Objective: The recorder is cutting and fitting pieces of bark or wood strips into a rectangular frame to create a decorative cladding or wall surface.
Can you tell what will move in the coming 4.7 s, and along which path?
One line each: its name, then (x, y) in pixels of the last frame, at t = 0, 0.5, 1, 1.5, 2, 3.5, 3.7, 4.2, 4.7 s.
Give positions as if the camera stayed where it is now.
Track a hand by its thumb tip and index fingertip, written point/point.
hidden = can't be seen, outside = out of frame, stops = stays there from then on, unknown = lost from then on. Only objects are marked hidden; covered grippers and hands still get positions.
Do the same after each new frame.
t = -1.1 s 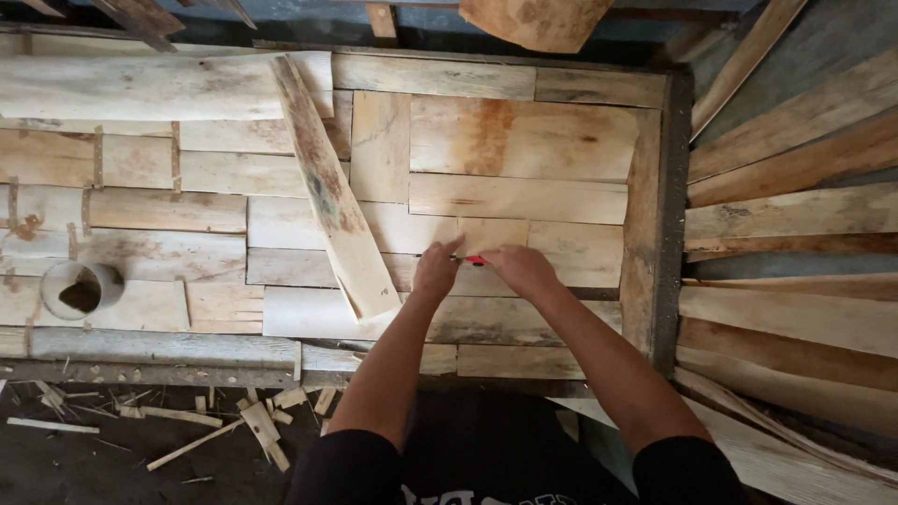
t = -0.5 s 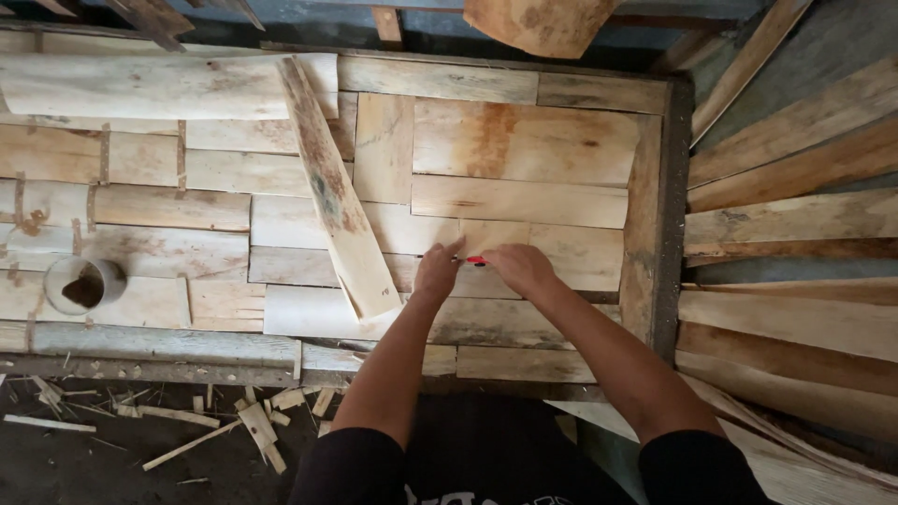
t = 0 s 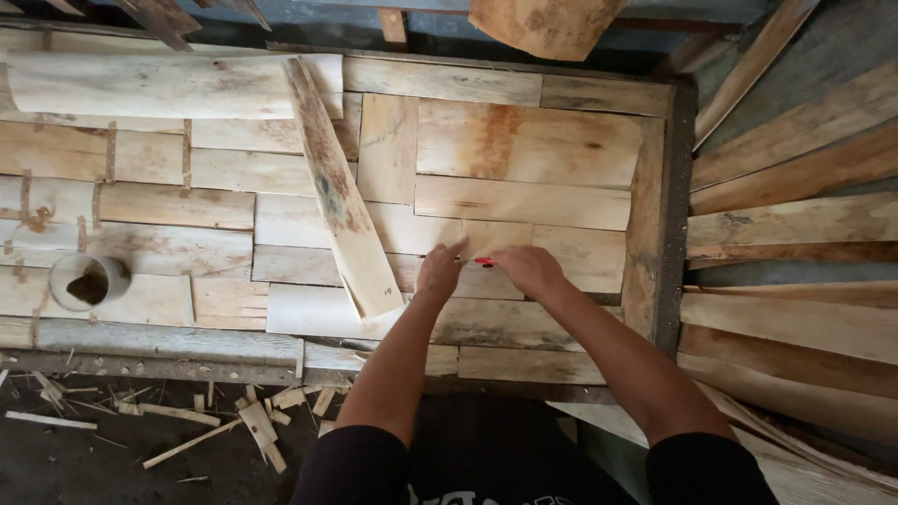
red utility knife: (483, 260) (486, 260) (492, 262) (496, 261) (504, 262) (532, 266) (516, 266) (502, 269) (533, 254)
left hand: (463, 263)/(466, 237) (459, 262)/(466, 237) (457, 262)/(463, 237) (456, 261)/(463, 237) (456, 262)/(464, 236) (462, 269)/(465, 238) (461, 270)/(460, 241) (457, 275)/(455, 261) (468, 286)/(468, 271)
right hand: (502, 264)/(496, 263) (504, 265)/(499, 262) (508, 267)/(499, 262) (512, 267)/(507, 264) (522, 266)/(514, 259) (532, 273)/(547, 272) (521, 275)/(528, 266) (507, 278)/(513, 269) (524, 267)/(538, 261)

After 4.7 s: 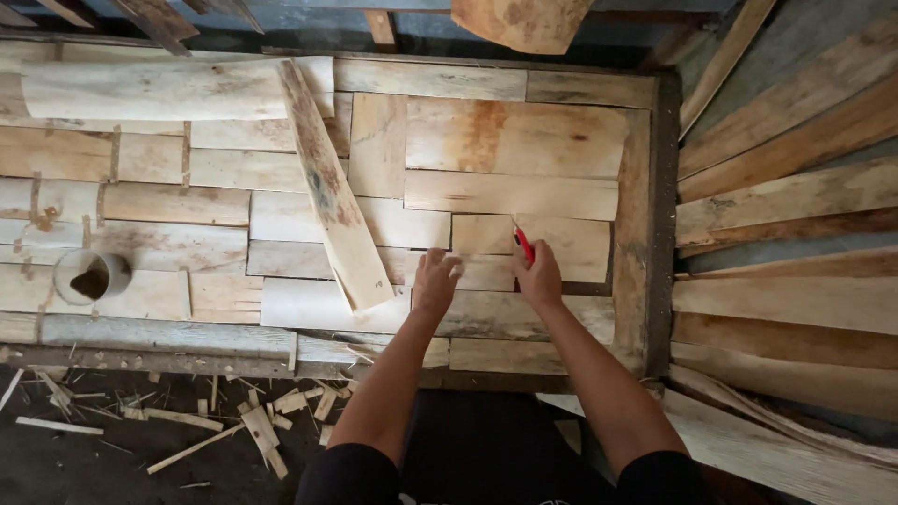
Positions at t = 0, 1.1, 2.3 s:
red utility knife: (523, 244) (477, 254) (491, 246)
right hand: (514, 257)/(528, 252) (488, 269)/(483, 245) (490, 262)/(500, 235)

